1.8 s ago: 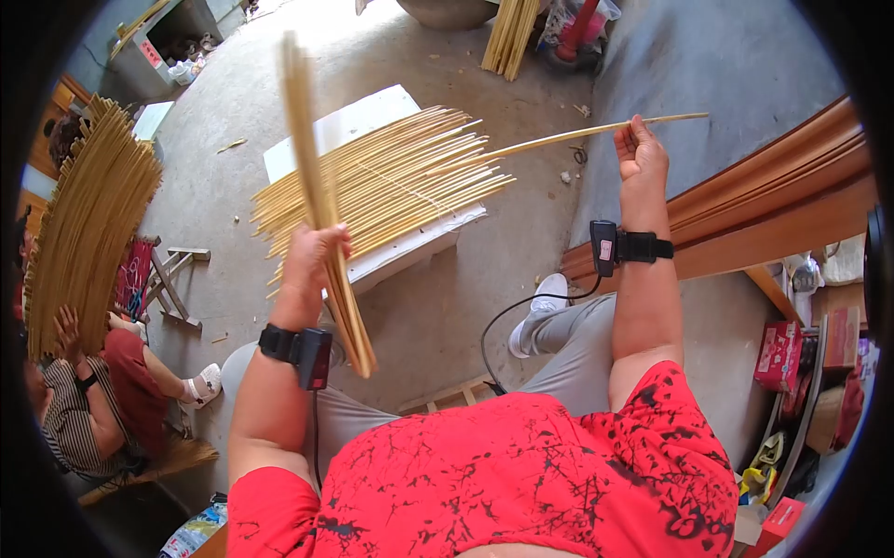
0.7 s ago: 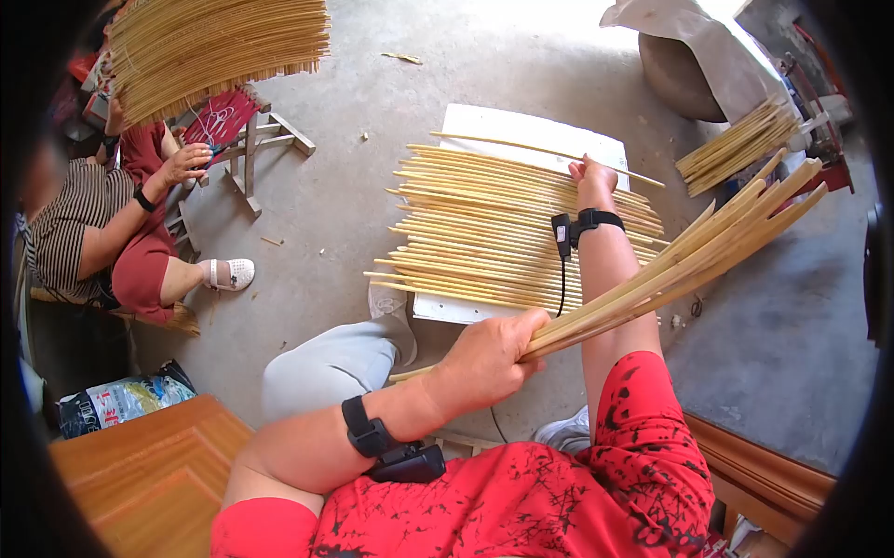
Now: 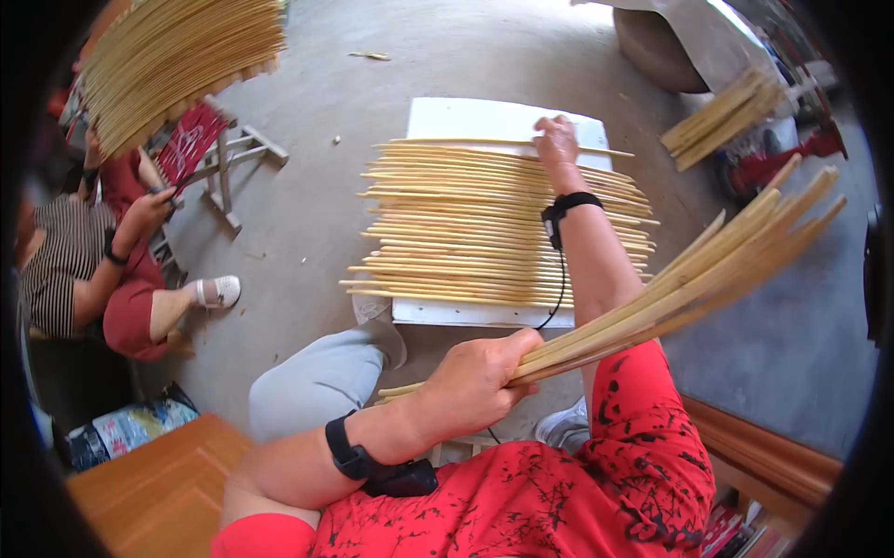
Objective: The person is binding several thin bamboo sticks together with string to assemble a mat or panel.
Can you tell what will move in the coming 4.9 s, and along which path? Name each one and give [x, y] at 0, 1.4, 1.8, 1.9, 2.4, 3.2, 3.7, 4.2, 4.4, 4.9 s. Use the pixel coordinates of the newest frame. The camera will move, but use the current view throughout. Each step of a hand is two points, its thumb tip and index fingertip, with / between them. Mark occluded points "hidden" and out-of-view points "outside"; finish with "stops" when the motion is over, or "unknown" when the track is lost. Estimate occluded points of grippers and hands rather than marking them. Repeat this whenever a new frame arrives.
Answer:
bundle of thin bamboo sticks: [622, 329] [619, 346] [619, 348] [620, 347] [658, 347] [615, 368] [622, 363] [629, 359] [631, 355] [643, 275]
single thin bamboo stick: [511, 142] [505, 149] [510, 144] [516, 138] [614, 83] [523, 140] [528, 141] [506, 146] stops
left hand: [535, 383]/[539, 352] [533, 394]/[541, 366] [534, 395]/[542, 367] [533, 395]/[542, 366] [540, 402]/[546, 375] [527, 406]/[525, 380] unknown
right hand: [537, 134]/[538, 127] [524, 144]/[523, 143] [530, 141]/[527, 139] [536, 136]/[533, 132] [620, 66]/[618, 65] [536, 134]/[552, 136] [538, 134]/[536, 136] [508, 141]/[505, 140] [507, 144]/[505, 143] [527, 145]/[523, 131]

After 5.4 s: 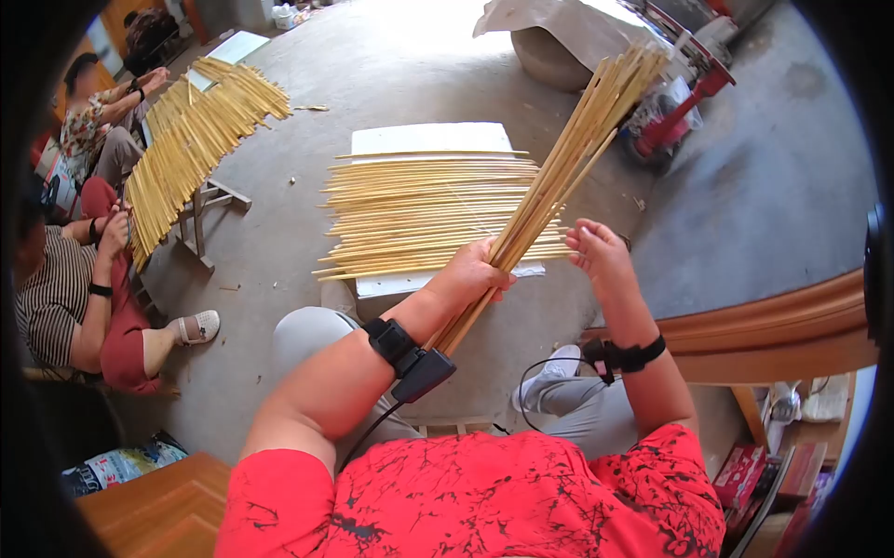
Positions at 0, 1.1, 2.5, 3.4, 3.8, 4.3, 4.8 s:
bundle of thin bamboo sticks: [535, 209] [399, 175] [542, 233] [558, 251] [553, 254] [524, 276] [524, 276]
left hand: [517, 277]/[515, 255] [420, 222]/[414, 211] [518, 292]/[522, 276] [539, 305]/[543, 295] [537, 301]/[538, 293] stops
right hand: [580, 224]/[573, 218] [423, 158]/[428, 144] [565, 246]/[553, 246] [576, 253]/[568, 246] [577, 250]/[569, 249] [577, 243]/[570, 249] [573, 244]/[566, 248]

